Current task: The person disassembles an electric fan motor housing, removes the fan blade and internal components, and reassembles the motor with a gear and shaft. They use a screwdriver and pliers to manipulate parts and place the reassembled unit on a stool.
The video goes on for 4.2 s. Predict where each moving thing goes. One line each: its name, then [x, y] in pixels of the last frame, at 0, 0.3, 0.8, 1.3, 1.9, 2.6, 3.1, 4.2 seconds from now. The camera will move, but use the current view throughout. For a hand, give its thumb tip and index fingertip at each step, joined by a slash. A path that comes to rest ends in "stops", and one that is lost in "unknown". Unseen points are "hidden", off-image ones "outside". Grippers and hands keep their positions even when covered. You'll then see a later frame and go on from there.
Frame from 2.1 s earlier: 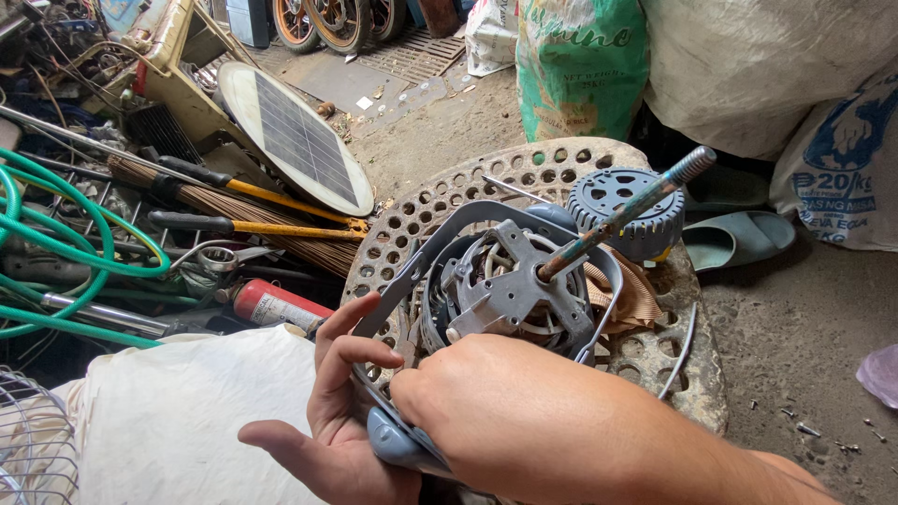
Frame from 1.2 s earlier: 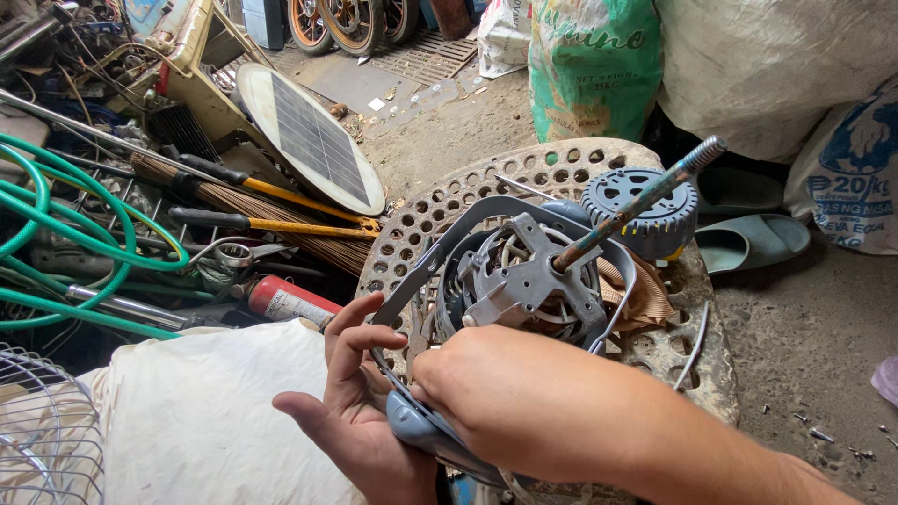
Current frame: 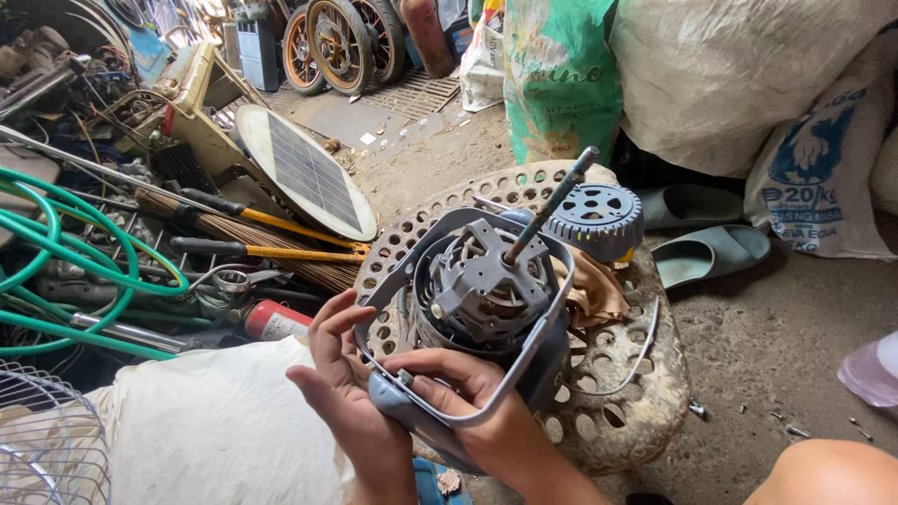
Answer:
gray electric fan body with exposed motor and bracket: [484, 320] [485, 310] [489, 307] [497, 302] [487, 312] [488, 317] [471, 329] [434, 343]
left hand: [283, 372]/[372, 314] [291, 369]/[382, 313] [292, 369]/[396, 316] [282, 383]/[393, 322] [273, 393]/[393, 329] [292, 387]/[409, 355] [297, 374]/[400, 336] outside
right hand: [413, 383]/[388, 365] [415, 374]/[404, 378] [426, 380]/[410, 371] [441, 371]/[419, 377] [444, 433]/[423, 370] [433, 427]/[434, 366] [434, 405]/[430, 340] outside/[533, 481]

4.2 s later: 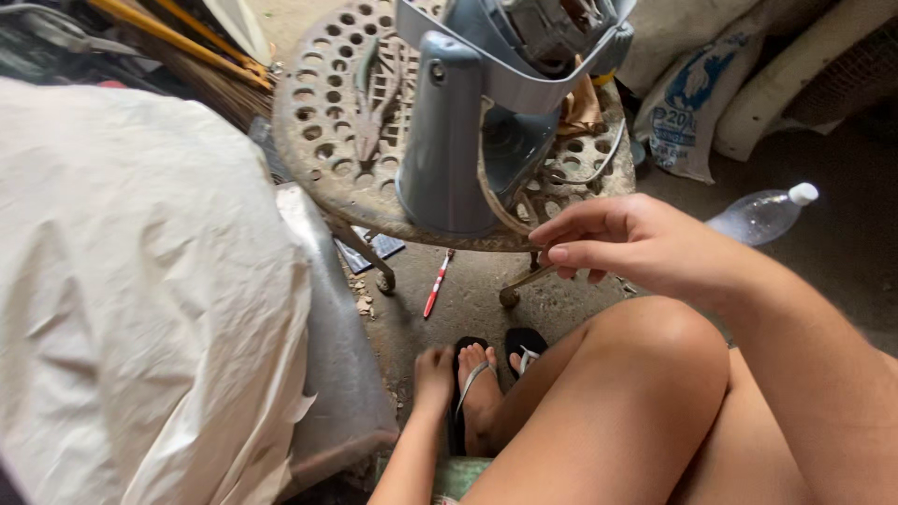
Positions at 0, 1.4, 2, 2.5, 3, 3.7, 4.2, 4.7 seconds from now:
left hand: [451, 346]/[450, 350] [690, 165]/[719, 146] outside outside outside outside [835, 85]/[870, 32] [638, 215]/[624, 214]
right hand: [561, 253]/[537, 242] [731, 212]/[715, 202] outside outside [872, 133]/outside [606, 7]/outside [801, 172]/[810, 138] outside

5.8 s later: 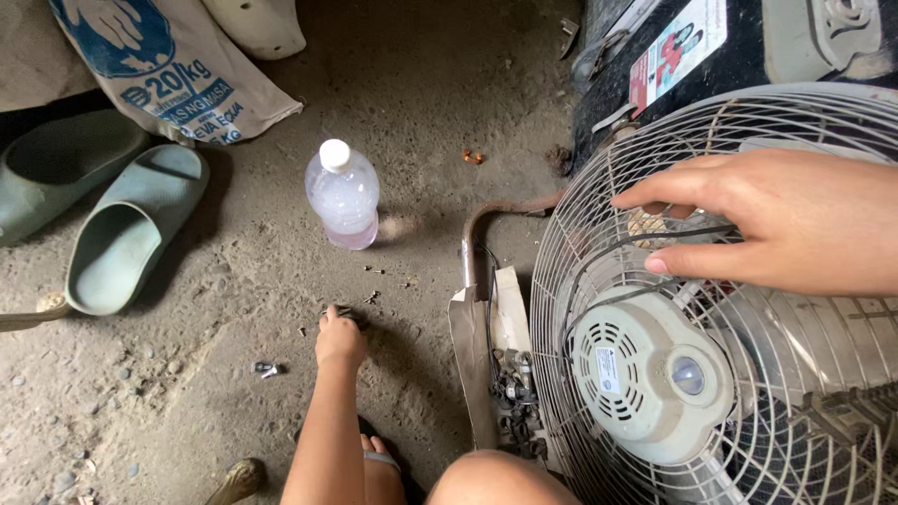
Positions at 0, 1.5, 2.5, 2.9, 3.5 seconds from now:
left hand: [353, 336]/[345, 330] [365, 339]/[348, 321] [373, 316]/[370, 309] [356, 332]/[358, 317] outside
right hand: [643, 268]/[623, 194] [629, 270]/[613, 199] [629, 275]/[613, 200] [564, 256]/[544, 194] [293, 415]/[257, 394]

